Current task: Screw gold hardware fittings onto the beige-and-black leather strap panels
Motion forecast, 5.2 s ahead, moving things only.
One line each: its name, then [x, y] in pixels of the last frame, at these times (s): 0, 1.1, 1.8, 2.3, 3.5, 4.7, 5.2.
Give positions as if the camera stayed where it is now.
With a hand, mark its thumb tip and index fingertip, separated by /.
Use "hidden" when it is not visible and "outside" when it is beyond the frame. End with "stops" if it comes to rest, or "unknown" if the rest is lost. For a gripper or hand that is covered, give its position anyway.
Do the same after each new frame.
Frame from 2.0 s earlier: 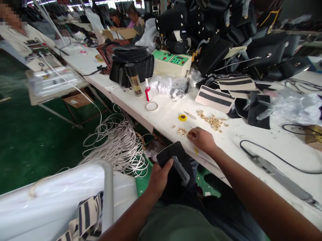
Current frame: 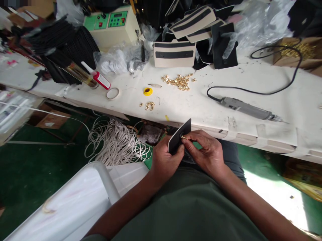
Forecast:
beige-and-black leather strap panel: [180, 139] [204, 140] [222, 150] [221, 150] [213, 152] [212, 144] [213, 148]
left hand: [182, 145]/[182, 141] [207, 156]/[202, 127] [213, 124]/[216, 119] [212, 126]/[214, 121] [215, 125]/[216, 121] [211, 122]/[213, 119] [213, 124]/[215, 120]
right hand: [185, 140]/[183, 140] [204, 137]/[203, 139] [223, 120]/[223, 126] [216, 120]/[220, 126] [221, 121]/[223, 125] [321, 107]/[316, 108] outside

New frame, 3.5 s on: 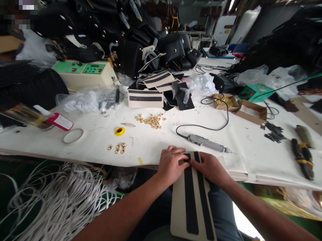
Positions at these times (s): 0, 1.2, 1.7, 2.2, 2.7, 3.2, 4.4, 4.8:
beige-and-black leather strap panel: [192, 199] [189, 189] [191, 194] [193, 195] stops
grey electric screwdriver: [207, 144] [207, 144] [207, 144] [207, 144] [207, 144] [207, 144] [210, 136] [217, 143]
small gold screw: hidden hidden hidden [211, 153] [188, 160] stops
right hand: [193, 160]/[195, 164] [250, 139]/[249, 140] [253, 139]/[252, 140] [214, 151]/[214, 153] [189, 160]/[189, 164] [188, 160]/[190, 163] [208, 138]/[207, 138] [194, 145]/[203, 152]

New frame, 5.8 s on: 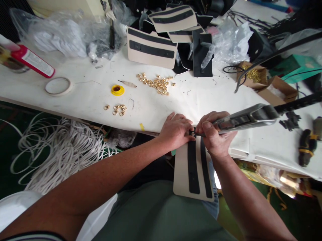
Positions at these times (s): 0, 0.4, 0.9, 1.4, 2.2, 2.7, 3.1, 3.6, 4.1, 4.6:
beige-and-black leather strap panel: [193, 164] [192, 165] [194, 165] [196, 162] [198, 162] [184, 183] [171, 163] [169, 156] [186, 182] [200, 193]
grey electric screwdriver: [241, 119] [237, 117] [239, 122] [217, 105] [215, 122] stops
gold ring fitting: hidden hidden hidden hidden hidden hidden hidden [165, 97] [187, 170] [203, 184]
left hand: [194, 139]/[194, 132] [194, 138]/[193, 132] [195, 139]/[194, 132] [193, 138]/[192, 131] [184, 139]/[183, 119] [191, 173]/[191, 160] [170, 159]/[174, 152] [164, 156]/[167, 153] [167, 170]/[182, 176] [181, 178]/[197, 185]
right hand: [202, 121]/[207, 124] [200, 118]/[206, 125] [200, 121]/[207, 127] [207, 112]/[211, 112] [217, 180]/[210, 167] [198, 175]/[190, 171] [168, 94]/[166, 97] [166, 103]/[165, 104] [190, 178]/[187, 173] [208, 191]/[200, 185]

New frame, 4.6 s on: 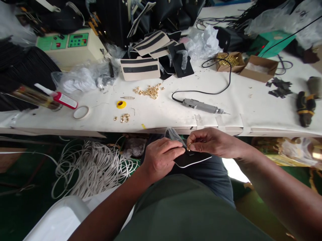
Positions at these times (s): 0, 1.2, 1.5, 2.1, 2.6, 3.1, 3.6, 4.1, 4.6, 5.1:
beige-and-black leather strap panel: [189, 157] [173, 157] [173, 158] [174, 160] [167, 155] [174, 155] [184, 157] [185, 157] stops
gold ring fitting: hidden hidden hidden [128, 121] [133, 116] [171, 143] [183, 146] [185, 145] [185, 146] [185, 147]
left hand: [174, 150]/[185, 151] [171, 161]/[171, 158] [170, 161]/[170, 158] [171, 163]/[171, 161] [162, 157]/[162, 155] [163, 154]/[169, 151] [174, 155]/[181, 152] [178, 155]/[183, 152] stops
right hand: [190, 149]/[189, 151] [127, 116]/[126, 116] [128, 119]/[124, 119] [130, 122]/[131, 122] [133, 117]/[138, 120] [170, 144]/[173, 147] [183, 148]/[184, 151] [184, 146]/[187, 151] [185, 147]/[187, 151] [186, 148]/[186, 145]

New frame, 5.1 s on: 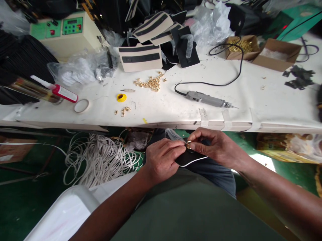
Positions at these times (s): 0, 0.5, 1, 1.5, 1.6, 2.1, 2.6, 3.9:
beige-and-black leather strap panel: [189, 156] [188, 154] [192, 155] [192, 152] [190, 153] [186, 130] [177, 128] [176, 138]
left hand: [181, 153]/[188, 150] [179, 153]/[187, 150] [183, 153]/[188, 149] [185, 155]/[194, 153] [184, 151]/[190, 152] [187, 132]/[187, 129] [180, 121]/[180, 117] [182, 117]/[184, 113]
right hand: [189, 146]/[189, 142] [190, 146]/[187, 147] [195, 154]/[190, 147] [199, 157]/[190, 152] [195, 151]/[189, 152] [189, 131]/[195, 132] [185, 117]/[188, 120] [186, 112]/[187, 114]

